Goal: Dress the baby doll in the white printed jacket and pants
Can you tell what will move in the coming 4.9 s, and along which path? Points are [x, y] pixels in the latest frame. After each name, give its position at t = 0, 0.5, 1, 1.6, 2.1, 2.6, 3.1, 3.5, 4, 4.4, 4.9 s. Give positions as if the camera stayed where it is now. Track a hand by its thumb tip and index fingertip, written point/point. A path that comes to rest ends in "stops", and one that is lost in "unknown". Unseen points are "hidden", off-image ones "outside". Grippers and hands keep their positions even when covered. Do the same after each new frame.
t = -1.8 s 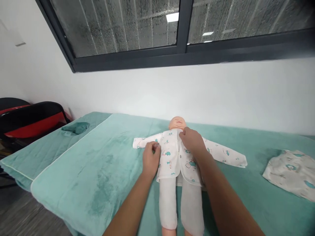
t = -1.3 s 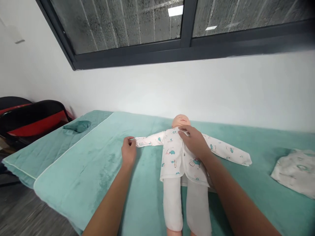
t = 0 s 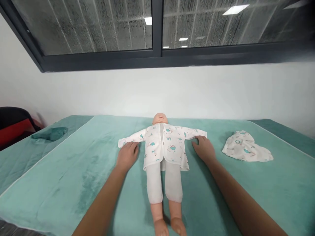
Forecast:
baby doll: [163, 157] [163, 157] [163, 157] [163, 152] [165, 146] [164, 149] stops
white printed baby jacket: [163, 143] [163, 143] [163, 142] [164, 139] [167, 131] [166, 134] [166, 134] [168, 133] [166, 143] stops
white printed baby pants: [245, 147] [245, 147] [245, 147] [245, 147] [245, 147] [245, 147] [245, 147] [245, 147] [243, 143] [221, 152] [163, 174]
left hand: [136, 148]/[139, 145] [138, 145]/[140, 140] [150, 141]/[149, 139] [148, 134]/[149, 136] [159, 136]/[154, 128] [151, 139]/[149, 136] [148, 137]/[148, 137] [148, 137]/[149, 138] [151, 149]/[150, 149] [163, 169]/[163, 167] [139, 168]/[137, 147]
right hand: [195, 142]/[195, 138] [194, 141]/[194, 141] [178, 144]/[178, 148] [178, 138]/[180, 146] [177, 138]/[176, 135] [184, 144]/[184, 145] [206, 130]/[209, 131] [216, 134]/[220, 132] [234, 149]/[238, 146] unknown

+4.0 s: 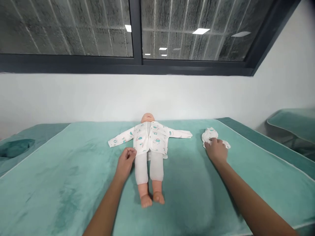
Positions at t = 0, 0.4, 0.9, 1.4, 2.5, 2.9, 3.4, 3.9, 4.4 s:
white printed baby pants: [212, 137] [196, 146] [146, 173] [132, 217] [144, 216] outside [129, 235] outside [140, 226]
left hand: [137, 151]/[136, 152] [148, 168]/[148, 166] [124, 166]/[122, 148] [134, 171]/[131, 157] [134, 173]/[138, 157] [142, 178]/[143, 172] [124, 159]/[118, 153] [144, 175]/[149, 170] [149, 171]/[154, 161]

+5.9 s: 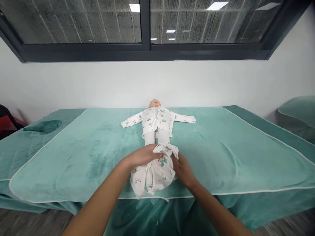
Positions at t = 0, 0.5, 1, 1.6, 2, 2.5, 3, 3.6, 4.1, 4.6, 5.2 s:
white printed baby pants: [157, 172] [161, 167] [158, 151] [157, 143] [155, 139] [152, 138] [155, 138] [157, 137] [159, 159] [157, 159] [150, 148]
left hand: [167, 155]/[170, 153] [169, 158]/[174, 152] [165, 136]/[164, 133] [160, 125]/[158, 125] [151, 124]/[152, 124] [151, 124]/[153, 124] [152, 128]/[154, 129] [153, 133]/[155, 133] unknown
right hand: [170, 153]/[166, 149] [174, 146]/[172, 144] [175, 137]/[173, 138] [171, 127]/[170, 125] [154, 125]/[154, 128] [155, 120]/[155, 127] [157, 120]/[151, 124] [155, 127]/[152, 128] [154, 149]/[156, 147] [154, 149]/[158, 148] [154, 144]/[153, 143]

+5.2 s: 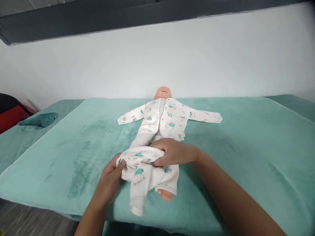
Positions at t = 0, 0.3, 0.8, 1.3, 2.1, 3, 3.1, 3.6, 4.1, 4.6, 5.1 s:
white printed baby pants: [147, 172] [146, 171] [147, 172] [146, 169] [145, 168] [149, 159] [149, 159] [148, 164] [148, 164] [148, 165] [148, 162]
left hand: [131, 160]/[131, 161] [137, 151]/[135, 154] [139, 148]/[138, 155] [139, 139]/[135, 145] [135, 146]/[133, 140] [134, 132]/[137, 131] [137, 134]/[138, 130] [143, 131]/[141, 130] [130, 131]/[128, 130] [132, 154]/[131, 161] [132, 150]/[131, 156]
right hand: [152, 167]/[152, 161] [148, 167]/[150, 162] [147, 165]/[148, 158] [151, 170]/[147, 158] [151, 165]/[145, 156] [155, 146]/[147, 138] [153, 147]/[146, 139] [150, 158]/[146, 147] [150, 156]/[145, 149] [150, 151]/[147, 152] [150, 152]/[145, 149]

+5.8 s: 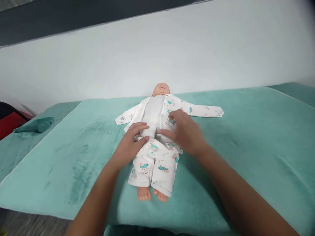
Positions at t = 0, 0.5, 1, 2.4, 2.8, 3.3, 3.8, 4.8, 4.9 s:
baby doll: [157, 128] [157, 128] [157, 128] [157, 128] [157, 128] [157, 128] [158, 126] [161, 124] [163, 125]
white printed baby jacket: [166, 113] [180, 115] [171, 100] stops
white printed baby pants: [154, 163] [157, 166] [157, 168] [157, 157] [157, 156] [160, 148] [160, 150] [165, 149] [167, 151]
left hand: [149, 137]/[151, 129] [146, 151]/[147, 151] [142, 156]/[145, 155] [153, 126]/[152, 128] [144, 130]/[141, 132] [146, 106]/[144, 110] [147, 115]/[146, 121] [145, 113]/[147, 115] unknown
right hand: [162, 130]/[169, 123] [198, 116]/[194, 110] [168, 150]/[173, 148] [171, 133]/[175, 132] [177, 129]/[175, 114] [176, 108]/[174, 109] [178, 117]/[178, 118] [174, 115]/[171, 110] [174, 114]/[172, 111]

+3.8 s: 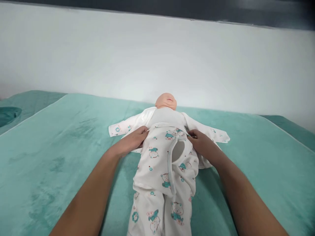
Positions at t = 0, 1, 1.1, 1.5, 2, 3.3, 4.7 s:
baby doll: [166, 147] [170, 145] [169, 144] [168, 145] [168, 145] [168, 146] [169, 160]
white printed baby pants: [164, 178] [173, 180] [172, 179] [171, 177] [170, 168] [168, 168] [168, 191]
left hand: [155, 132]/[151, 137] [152, 129]/[153, 130] unknown
right hand: [186, 137]/[185, 136] [185, 136]/[181, 128] [185, 134]/[181, 129] [190, 129]/[185, 125] [178, 115]/[180, 119] [187, 145]/[184, 138] outside

